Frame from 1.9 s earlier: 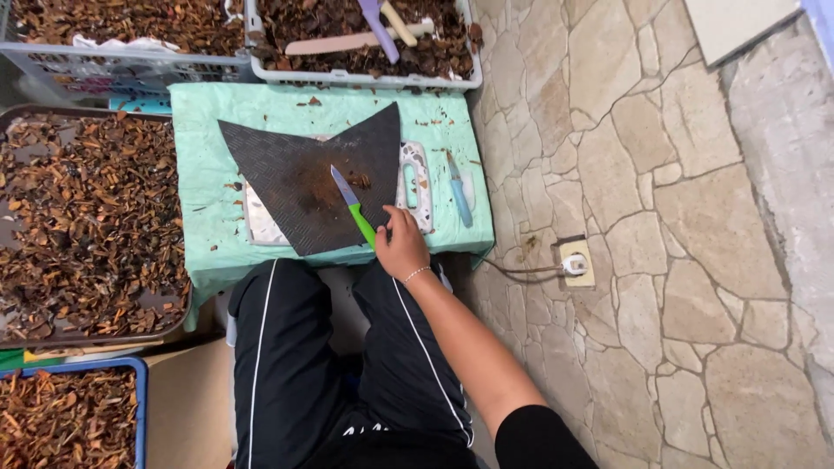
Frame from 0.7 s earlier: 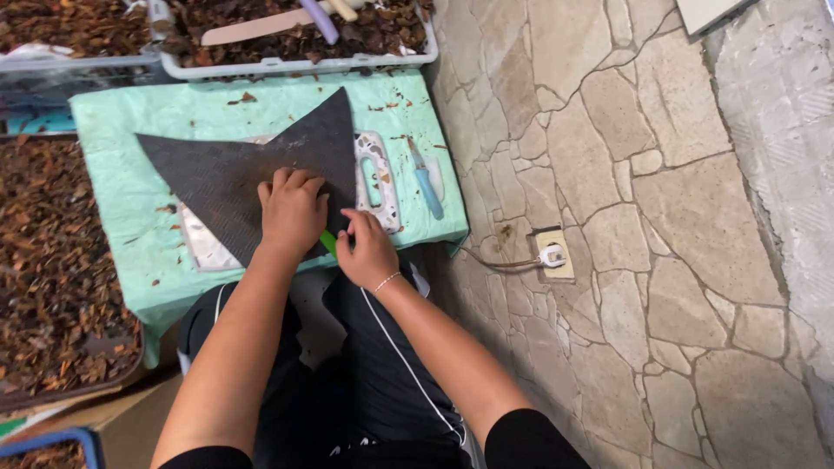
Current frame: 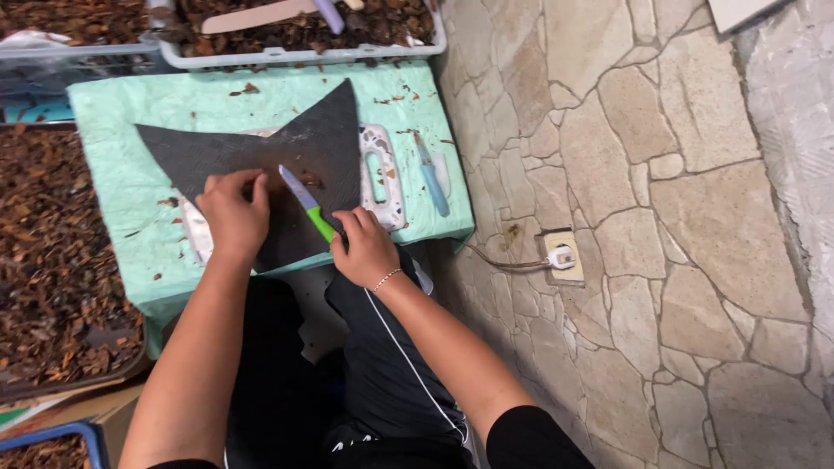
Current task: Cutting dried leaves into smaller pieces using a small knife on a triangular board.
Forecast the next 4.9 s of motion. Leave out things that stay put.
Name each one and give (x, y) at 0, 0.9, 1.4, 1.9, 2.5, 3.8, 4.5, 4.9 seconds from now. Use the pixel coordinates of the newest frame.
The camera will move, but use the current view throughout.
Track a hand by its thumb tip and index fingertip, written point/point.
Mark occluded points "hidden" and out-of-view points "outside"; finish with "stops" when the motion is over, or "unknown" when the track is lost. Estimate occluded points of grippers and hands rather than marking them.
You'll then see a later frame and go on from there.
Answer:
small green-handled knife: (311, 208) (283, 232) (277, 231) (276, 231) (278, 233) (272, 227) (290, 238) (296, 233)
left hand: (263, 180)/(262, 179) (261, 219)/(257, 223) (263, 217)/(258, 224) (263, 217)/(258, 223) (263, 215)/(260, 221) (264, 218)/(260, 220) (262, 221)/(253, 213) (262, 219)/(257, 213)
right hand: (337, 235)/(335, 217) (305, 257)/(292, 226) (298, 261)/(286, 230) (297, 261)/(285, 228) (298, 264)/(286, 229) (297, 265)/(283, 228) (312, 260)/(301, 230) (314, 256)/(307, 226)

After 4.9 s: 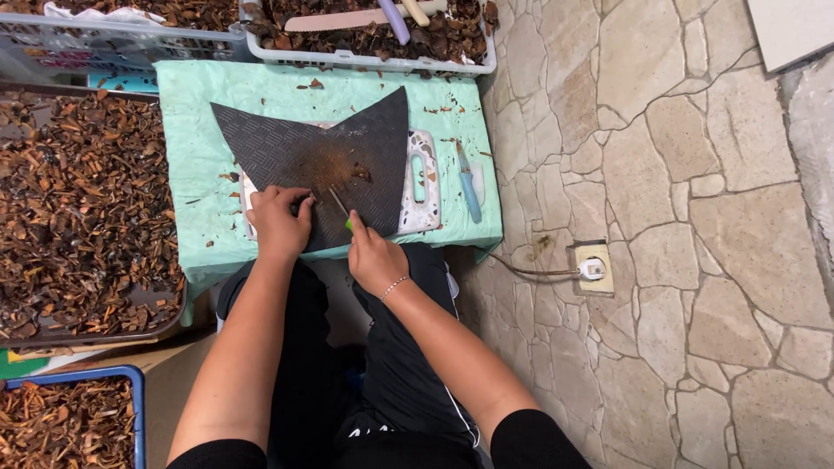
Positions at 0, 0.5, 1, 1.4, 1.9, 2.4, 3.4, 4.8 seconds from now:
small green-handled knife: (345, 215) (336, 220) (336, 219) (337, 218) (331, 215) (328, 217) (336, 220) (343, 221)
right hand: (357, 240)/(352, 212) (350, 245)/(343, 216) (351, 244)/(344, 216) (351, 247)/(342, 217) (346, 247)/(337, 214) (347, 251)/(333, 218) (352, 253)/(342, 222) (356, 251)/(348, 223)

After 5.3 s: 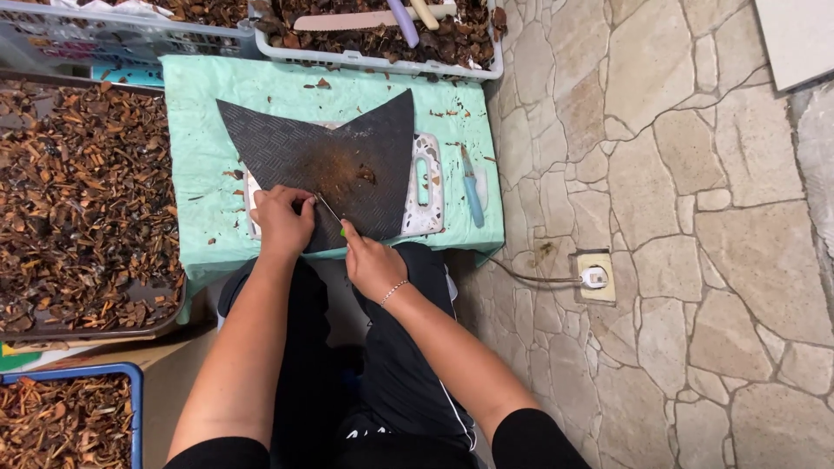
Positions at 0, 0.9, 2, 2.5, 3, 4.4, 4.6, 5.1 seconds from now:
small green-handled knife: (339, 221) (339, 221) (333, 219) (343, 225) (337, 220) (363, 199) (358, 198) (351, 204)
right hand: (351, 248)/(345, 221) (351, 251)/(344, 221) (346, 252)/(338, 218) (359, 254)/(349, 227) (357, 251)/(343, 228) (377, 216)/(370, 195) (372, 215)/(366, 196) (362, 221)/(360, 197)

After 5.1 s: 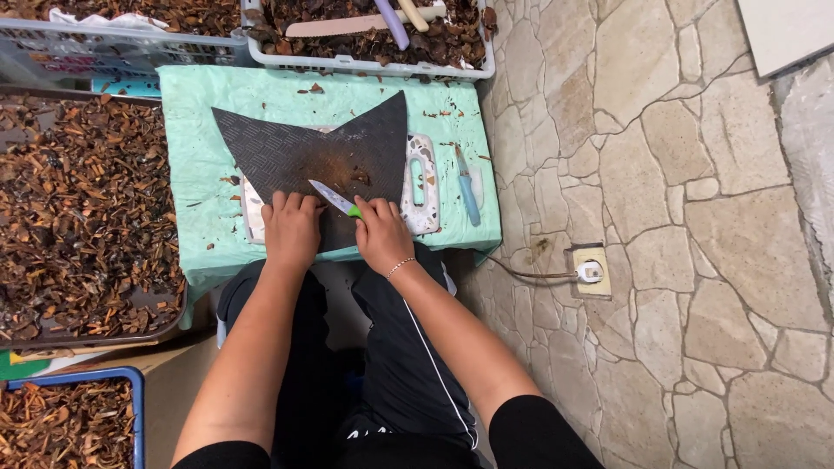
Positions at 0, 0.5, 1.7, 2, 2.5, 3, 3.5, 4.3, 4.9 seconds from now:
small green-handled knife: (348, 207) (351, 209) (351, 209) (351, 209) (351, 209) (351, 209) (355, 214) (335, 224) (335, 224)
right hand: (360, 223)/(357, 200) (375, 215)/(378, 196) (376, 217)/(379, 201) (378, 217)/(379, 202) (380, 214)/(381, 201) (373, 215)/(374, 201) (361, 232)/(361, 213) (350, 244)/(338, 218) (349, 245)/(338, 219)

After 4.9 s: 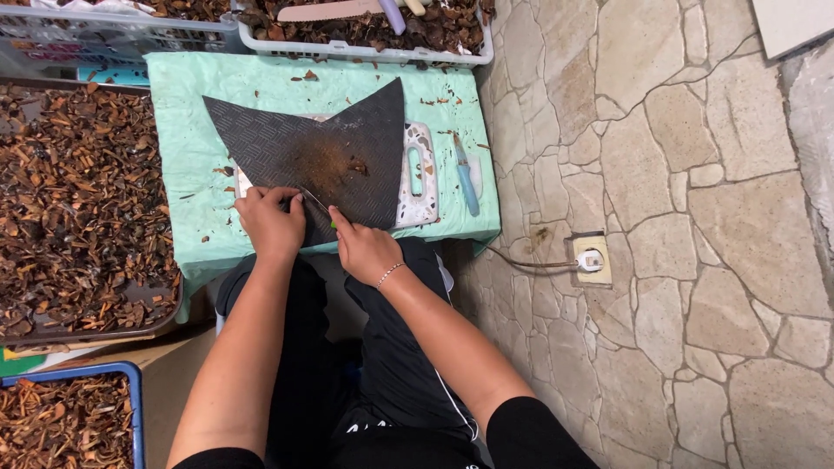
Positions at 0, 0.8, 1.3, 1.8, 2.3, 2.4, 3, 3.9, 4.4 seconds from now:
small green-handled knife: (328, 215) (320, 209) (318, 208) (326, 215) (323, 208) (323, 208) (350, 187) (353, 194) (353, 194)
small bunch of dried leaves: (298, 195) (301, 196) (303, 196) (299, 195) (305, 202) (305, 202) (309, 203) (309, 194) (155, 333)
left hand: (296, 199)/(294, 199) (299, 200)/(297, 199) (299, 201)/(298, 199) (299, 201)/(292, 197) (294, 211)/(304, 201) (295, 211)/(305, 201) (300, 210)/(312, 195) (303, 198)/(302, 195) (171, 305)/(169, 300)
right hand: (343, 237)/(331, 210) (337, 244)/(325, 212) (337, 247)/(323, 212) (347, 245)/(332, 219) (345, 237)/(328, 214) (344, 236)/(328, 215) (365, 217)/(353, 186) (366, 218)/(365, 190) (367, 217)/(368, 193)

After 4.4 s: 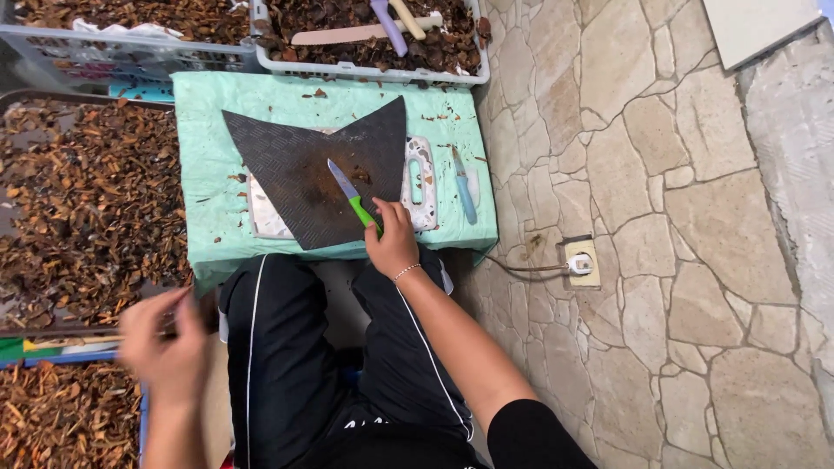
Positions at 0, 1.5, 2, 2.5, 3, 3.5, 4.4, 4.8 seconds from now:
small green-handled knife: (354, 199) (354, 199) (354, 199) (354, 198) (346, 212) (338, 218) (336, 213) (331, 215)
small bunch of dried leaves: hidden hidden (363, 175) (305, 204) (314, 203) stops
left hand: (185, 298)/(184, 292) (350, 181)/(355, 179) (351, 180)/(354, 177) (302, 209)/(302, 206) (310, 210)/(311, 209) stops
right hand: (371, 223)/(372, 201) (377, 221)/(377, 207) (376, 219)/(375, 206) (366, 229)/(360, 208) (356, 235)/(351, 208) (350, 239)/(341, 216) (348, 244)/(339, 218) (343, 251)/(333, 219)

